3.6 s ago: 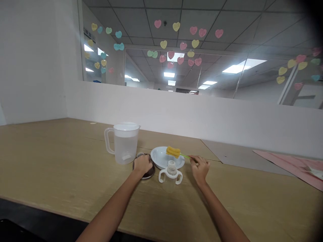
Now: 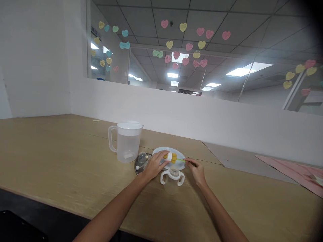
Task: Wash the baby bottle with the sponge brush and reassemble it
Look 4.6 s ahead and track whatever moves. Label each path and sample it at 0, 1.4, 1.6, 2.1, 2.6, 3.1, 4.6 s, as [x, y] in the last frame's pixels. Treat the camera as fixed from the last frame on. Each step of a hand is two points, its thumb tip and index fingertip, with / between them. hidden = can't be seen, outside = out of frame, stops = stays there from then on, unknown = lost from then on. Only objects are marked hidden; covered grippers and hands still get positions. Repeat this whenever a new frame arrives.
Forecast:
white screw collar ring: [169, 156] [155, 152] [150, 156] [150, 159] [151, 158] [151, 158] [147, 166]
left hand: [169, 161]/[170, 152] [157, 152]/[156, 147] [152, 154]/[150, 153] [152, 157]/[148, 157] [152, 157]/[148, 157] [152, 158]/[147, 158] [151, 163]/[148, 163]

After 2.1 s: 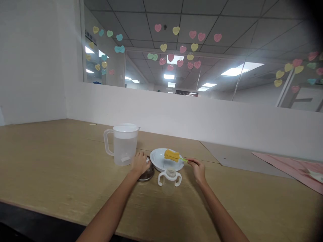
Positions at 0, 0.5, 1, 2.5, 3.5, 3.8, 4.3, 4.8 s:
clear baby bottle with white handles: [170, 181] [170, 181] [170, 181] [170, 181] [170, 179] [172, 179] [175, 182] [177, 183]
white screw collar ring: [147, 161] [148, 160] [148, 160] [143, 168] stops
left hand: [150, 159]/[146, 159] [150, 159]/[146, 159] [150, 159]/[145, 160] [149, 165]/[146, 165] [175, 180]/[174, 168] [178, 183]/[178, 170] [180, 188]/[181, 172] [184, 191]/[181, 174]

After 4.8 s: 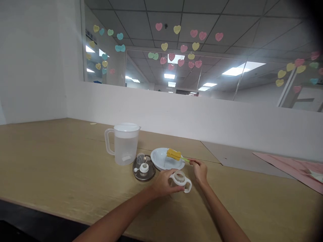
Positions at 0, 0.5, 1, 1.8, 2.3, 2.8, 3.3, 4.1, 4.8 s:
yellow sponge brush with green handle: [182, 158] [181, 158] [183, 157] [177, 159] [178, 157] [175, 161] [174, 158] [176, 157] [187, 165]
clear baby bottle with white handles: [178, 183] [180, 184] [164, 161] [151, 155] [153, 154] [161, 160] [161, 158] [153, 153] [154, 151]
left hand: [185, 191]/[182, 174] [186, 190]/[184, 175] [169, 167]/[165, 154] [156, 158]/[160, 149] [158, 157]/[160, 148] [165, 164]/[170, 155] [164, 163]/[170, 154] [157, 157]/[162, 149] [159, 152]/[153, 143]
right hand: [192, 162]/[188, 160] [192, 162]/[188, 160] [193, 161]/[189, 159] [189, 162]/[184, 161] [191, 162]/[186, 160] [183, 164]/[176, 161] [182, 163]/[177, 160] [190, 159]/[186, 160] [194, 171]/[190, 169]

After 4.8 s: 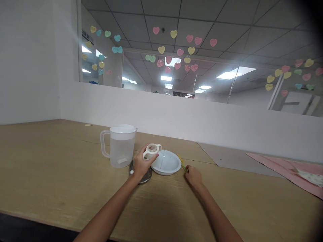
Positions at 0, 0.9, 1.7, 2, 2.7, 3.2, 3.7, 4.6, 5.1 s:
clear baby bottle with white handles: [150, 153] [175, 187] [169, 189] stops
thin wire straw brush: [162, 160] [162, 160] [162, 160] [162, 160] [162, 160] [163, 155] [170, 136] stops
left hand: [156, 154]/[150, 145] [179, 196]/[177, 174] [146, 154]/[146, 154] [143, 158]/[142, 158] [144, 160]/[143, 162] [145, 161]/[143, 164] [145, 162]/[144, 163] [145, 163]/[144, 166] [143, 162]/[144, 163]
right hand: [190, 173]/[187, 170] [170, 169]/[166, 164] [166, 168]/[163, 160] [166, 169]/[165, 171] [160, 165]/[159, 158] [163, 163]/[160, 164] [170, 146]/[171, 141] stops

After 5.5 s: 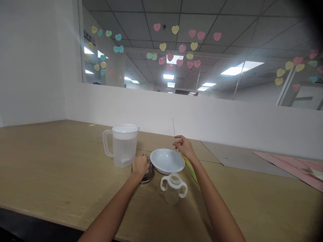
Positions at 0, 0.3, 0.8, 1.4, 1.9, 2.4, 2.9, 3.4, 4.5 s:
clear silicone nipple: hidden [148, 154] [163, 156] [166, 163] [162, 159] stops
thin wire straw brush: [174, 132] [176, 131] [176, 127] [163, 140] [169, 135] [170, 140] [166, 144] hidden hidden
left hand: [145, 161]/[147, 161] [144, 154]/[145, 155] [163, 156]/[164, 153] [166, 165]/[168, 163] [164, 162]/[166, 162] [161, 161]/[164, 160] [162, 161]/[164, 162] [163, 161]/[164, 158] [166, 161]/[166, 159]
right hand: [175, 144]/[174, 139] [175, 142]/[175, 138] [174, 140]/[174, 137] [167, 154]/[164, 153] [166, 152]/[164, 151] [165, 153]/[164, 153] [165, 155]/[162, 157] [159, 151]/[159, 153] [156, 152]/[162, 160]

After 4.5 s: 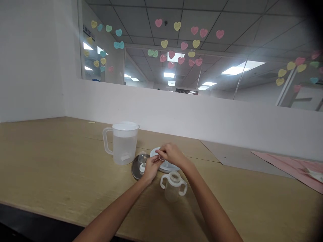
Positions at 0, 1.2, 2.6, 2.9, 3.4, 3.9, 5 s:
clear baby bottle with white handles: [173, 187] [173, 187] [173, 187] [173, 187] [173, 187] [173, 188] [168, 177]
left hand: [166, 160]/[166, 158] [163, 156]/[165, 154] [163, 159]/[162, 158] [159, 157]/[158, 156] [163, 164]/[163, 158] [177, 183]/[177, 172] [170, 178]/[170, 167]
right hand: [157, 151]/[162, 158] [157, 148]/[159, 150] [177, 154]/[175, 154] [160, 160]/[159, 158] [168, 160]/[168, 162] unknown

